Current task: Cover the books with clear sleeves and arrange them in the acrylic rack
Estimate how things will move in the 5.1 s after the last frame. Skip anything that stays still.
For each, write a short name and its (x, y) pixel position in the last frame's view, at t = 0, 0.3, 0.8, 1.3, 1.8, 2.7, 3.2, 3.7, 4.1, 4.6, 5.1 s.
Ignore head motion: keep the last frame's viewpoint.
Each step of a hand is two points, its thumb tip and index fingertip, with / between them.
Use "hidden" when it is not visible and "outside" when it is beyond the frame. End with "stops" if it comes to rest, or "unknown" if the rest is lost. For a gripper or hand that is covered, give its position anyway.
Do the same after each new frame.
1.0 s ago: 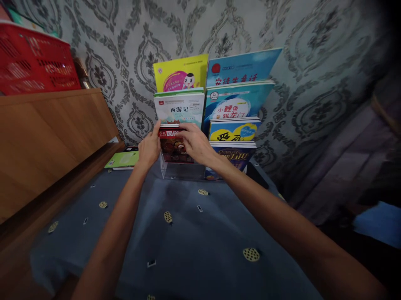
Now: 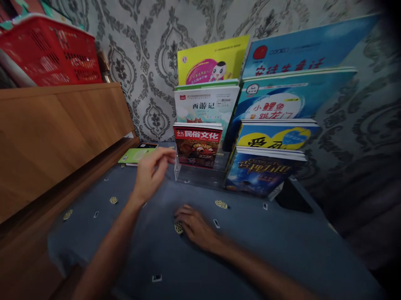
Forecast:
green paperback with a boy playing guitar on the cover: (135, 156) (138, 155) (138, 164) (145, 186) (159, 215) (188, 228) (252, 269) (266, 287) (267, 282) (270, 281) (263, 283)
left hand: (160, 163)/(170, 159) (150, 163)/(147, 157) (145, 172)/(146, 169) (152, 203)/(154, 194) (180, 251)/(179, 233) (178, 225)/(171, 211) (227, 232)/(226, 217) (246, 235)/(249, 224) (240, 228)/(248, 226) (235, 223)/(235, 226) (224, 219)/(224, 221)
right hand: (182, 221)/(174, 226) (183, 219)/(175, 224) (182, 218)/(174, 226) (185, 216)/(175, 219) (185, 212)/(176, 210) (231, 222)/(221, 214) (253, 225)/(239, 215) (255, 227)/(245, 223) (257, 233)/(242, 227) (276, 239)/(256, 227) (274, 234)/(258, 222)

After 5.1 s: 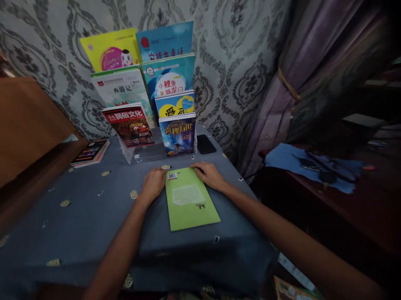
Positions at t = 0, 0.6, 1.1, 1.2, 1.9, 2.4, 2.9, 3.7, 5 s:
green paperback with a boy playing guitar on the cover: (189, 197) (187, 195) (189, 198) (189, 197) (173, 195) (173, 196) (175, 197) (184, 194) (181, 188)
left hand: (165, 173)/(168, 176) (167, 174)/(169, 175) (178, 176)/(180, 171) (185, 178)/(187, 172) (197, 187)/(198, 186) (182, 185)/(183, 176) (165, 189)/(166, 180) (172, 177)/(173, 168) (203, 227)/(208, 193)
right hand: (195, 169)/(188, 167) (197, 167)/(192, 166) (200, 166)/(193, 165) (200, 166)/(193, 165) (198, 163)/(192, 164) (197, 165)/(193, 169) (195, 173)/(192, 173) (193, 166)/(187, 164) (211, 162)/(205, 169)

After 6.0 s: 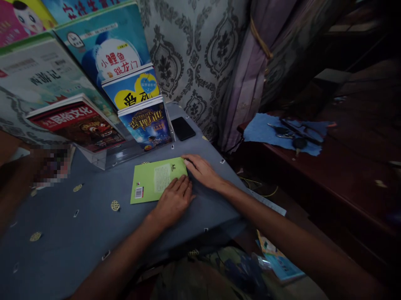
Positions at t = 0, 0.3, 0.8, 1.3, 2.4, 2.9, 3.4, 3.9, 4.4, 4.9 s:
green paperback with a boy playing guitar on the cover: (160, 180) (160, 180) (156, 187) (156, 187) (162, 182) stops
left hand: (195, 195)/(192, 183) (192, 198)/(192, 189) (159, 209)/(161, 191) (147, 203)/(167, 193) (144, 178)/(143, 172) (149, 172)/(150, 164) (165, 164)/(171, 156) (167, 161)/(173, 153) (166, 161)/(173, 155) (175, 180)/(183, 174)
right hand: (185, 161)/(178, 159) (184, 163)/(178, 162) (184, 173)/(180, 174) (183, 174)/(178, 174) (169, 159)/(171, 158) (178, 154)/(170, 149) (178, 154)/(171, 149) (177, 153)/(172, 147) (176, 154)/(170, 149) (177, 153)/(170, 150)

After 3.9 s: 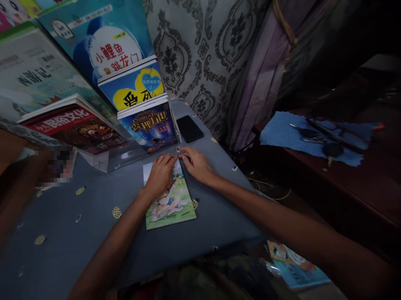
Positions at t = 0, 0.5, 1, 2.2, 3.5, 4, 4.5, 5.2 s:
green paperback with a boy playing guitar on the cover: (167, 191) (167, 190) (166, 190) (163, 178) (161, 180) (141, 191) stops
left hand: (171, 165)/(178, 157) (170, 166)/(178, 159) (180, 189)/(188, 183) (185, 197)/(191, 188) (143, 226)/(155, 215) (153, 192)/(148, 183) (161, 181)/(156, 180) (161, 179)/(157, 180)
right hand: (183, 157)/(176, 151) (181, 158)/(174, 152) (182, 157)/(174, 154) (179, 159)/(172, 156) (175, 170)/(170, 167) (160, 196)/(156, 201) (172, 155)/(167, 154) (172, 154)/(167, 153)

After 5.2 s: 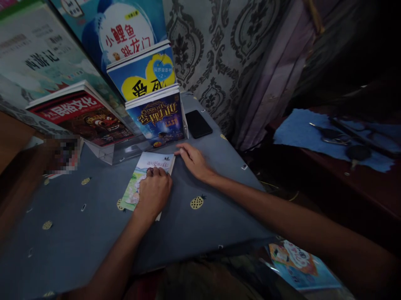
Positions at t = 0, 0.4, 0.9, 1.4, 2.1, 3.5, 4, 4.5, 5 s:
left hand: (166, 174)/(162, 175) (168, 176)/(162, 174) (156, 193)/(156, 181) (162, 208)/(161, 193) (155, 207)/(161, 200) (162, 161)/(166, 156) (158, 192)/(160, 176) (143, 180)/(138, 169) (131, 168)/(128, 161)
right hand: (180, 150)/(174, 148) (176, 156)/(172, 156) (169, 165)/(166, 159) (163, 166)/(158, 156) (164, 182)/(155, 177) (166, 214)/(170, 219) (166, 210)/(167, 216) (158, 178)/(155, 168) (157, 176)/(157, 162)

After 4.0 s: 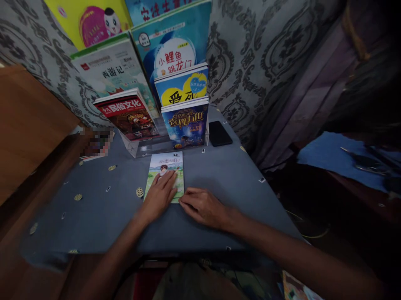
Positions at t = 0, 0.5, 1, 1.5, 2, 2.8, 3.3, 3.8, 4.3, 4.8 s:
green paperback with a boy playing guitar on the cover: (165, 176) (167, 177) (167, 179) (159, 177) (146, 169) (135, 164) (116, 126) (123, 114) (128, 115) (130, 114)
left hand: (174, 187)/(178, 173) (161, 175)/(158, 164) (153, 162)/(151, 156) (140, 165)/(150, 160) (127, 171)/(135, 162) (120, 159)/(124, 155) (100, 125)/(103, 122) (107, 122)/(108, 120) (112, 120)/(113, 120) (114, 121)/(115, 119)
right hand: (181, 202)/(181, 208) (175, 175)/(174, 165) (175, 173)/(176, 161) (170, 167)/(170, 158) (159, 175)/(158, 177) (156, 162)/(145, 154) (140, 123)/(130, 113) (142, 114)/(138, 112) (146, 117)/(140, 105) (147, 118)/(142, 107)

